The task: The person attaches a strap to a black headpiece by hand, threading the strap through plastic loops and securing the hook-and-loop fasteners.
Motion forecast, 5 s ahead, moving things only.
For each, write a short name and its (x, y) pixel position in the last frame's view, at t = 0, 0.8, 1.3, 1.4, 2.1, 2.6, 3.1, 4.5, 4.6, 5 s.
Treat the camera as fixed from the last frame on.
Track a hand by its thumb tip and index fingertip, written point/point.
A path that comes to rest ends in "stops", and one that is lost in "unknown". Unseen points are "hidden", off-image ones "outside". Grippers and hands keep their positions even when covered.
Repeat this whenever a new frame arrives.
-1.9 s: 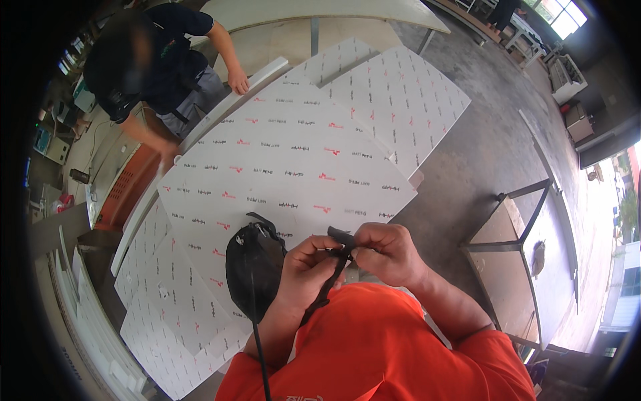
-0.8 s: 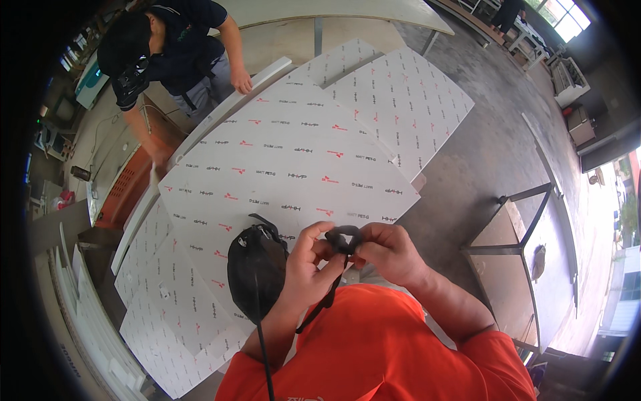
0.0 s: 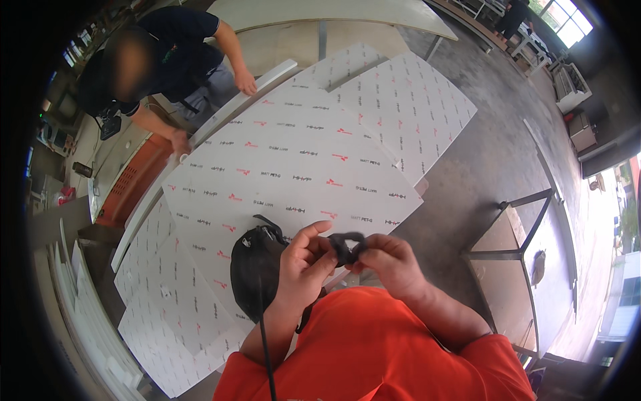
black strap with plastic buckle: (346, 251) (350, 258) (360, 258) (358, 258) (348, 244) (344, 237) (339, 245) (353, 271) (352, 269) (348, 265)
left hand: (336, 258)/(329, 229) (338, 276)/(331, 233) (347, 273)/(343, 245) (344, 270)/(339, 245) (340, 264)/(342, 265) (333, 253)/(335, 255) (336, 258)/(338, 260) (343, 273)/(341, 272) (339, 270)/(338, 270) (339, 264)/(337, 263)
right hand: (361, 256)/(352, 257) (365, 256)/(357, 257) (377, 250)/(369, 258) (376, 250)/(368, 258) (362, 239)/(357, 251) (360, 238)/(355, 239) (356, 242)/(353, 249) (366, 266)/(368, 266) (363, 264)/(365, 263) (357, 265)/(362, 271)

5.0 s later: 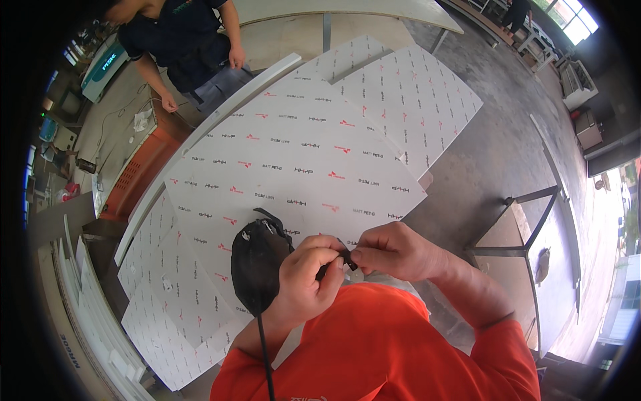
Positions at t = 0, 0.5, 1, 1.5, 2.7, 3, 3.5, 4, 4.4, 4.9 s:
black strap with plastic buckle: (348, 259) (352, 251) (357, 238) (359, 241) (323, 216) (325, 220) (330, 226) (343, 234) (335, 228) (356, 229)
left hand: (339, 258)/(336, 257) (338, 253)/(336, 253) (342, 249)/(339, 239) (354, 251)/(353, 217) (323, 221)/(296, 191) (327, 230)/(304, 193) (333, 241)/(317, 191) (329, 225)/(324, 209) (305, 222)/(299, 197) (337, 279)/(332, 258)
right hand: (358, 260)/(362, 265) (366, 254)/(368, 247) (368, 249)/(360, 246) (377, 241)/(368, 238) (371, 265)/(370, 261) (358, 280)/(360, 277) (346, 229)/(347, 238) (334, 234)/(330, 238) (339, 224)/(335, 227) (362, 211)/(360, 210)

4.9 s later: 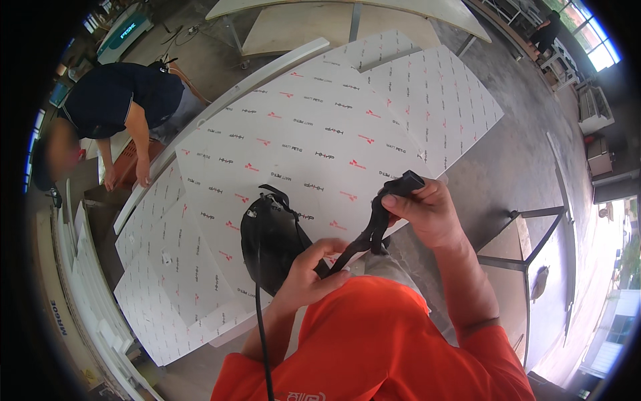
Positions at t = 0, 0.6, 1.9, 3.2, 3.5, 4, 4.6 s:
black strap with plastic buckle: (377, 221) (387, 212) (364, 215) (357, 215) (364, 218) (365, 221) (347, 224)
left hand: (349, 270)/(346, 248) (382, 235)/(378, 229) (360, 250)/(349, 229) (356, 236)/(352, 230) (354, 250)/(353, 250) (351, 256)/(349, 256) (346, 250)/(343, 238)
right hand: (387, 203)/(385, 201) (393, 211)/(390, 209) (375, 190)/(369, 196) (359, 210)/(357, 204) (369, 197)/(368, 200) (374, 194)/(373, 198) (363, 237)/(361, 239)

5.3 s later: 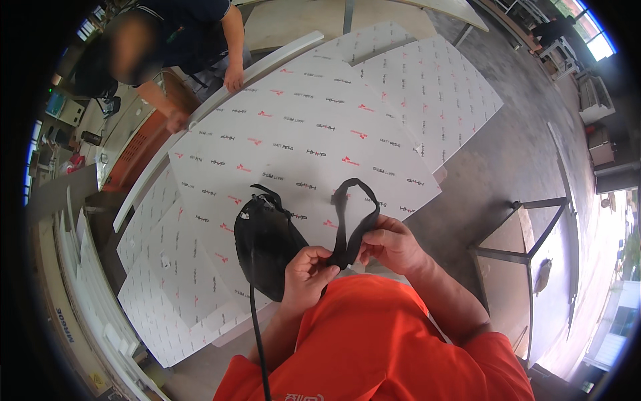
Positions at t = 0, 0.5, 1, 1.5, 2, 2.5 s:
black strap with plastic buckle: (354, 226) (348, 229) (350, 230) (348, 233) (346, 233) (336, 236)
left hand: (335, 267)/(329, 253) (339, 273)/(336, 259) (336, 272)/(331, 257) (333, 273)/(328, 258) (337, 271)/(336, 267) (334, 270)/(333, 267)
right hand: (368, 238)/(354, 237) (348, 246)/(349, 245) (347, 253)/(341, 242) (341, 257)/(340, 249) (343, 258)/(341, 255) (348, 266)/(347, 264)

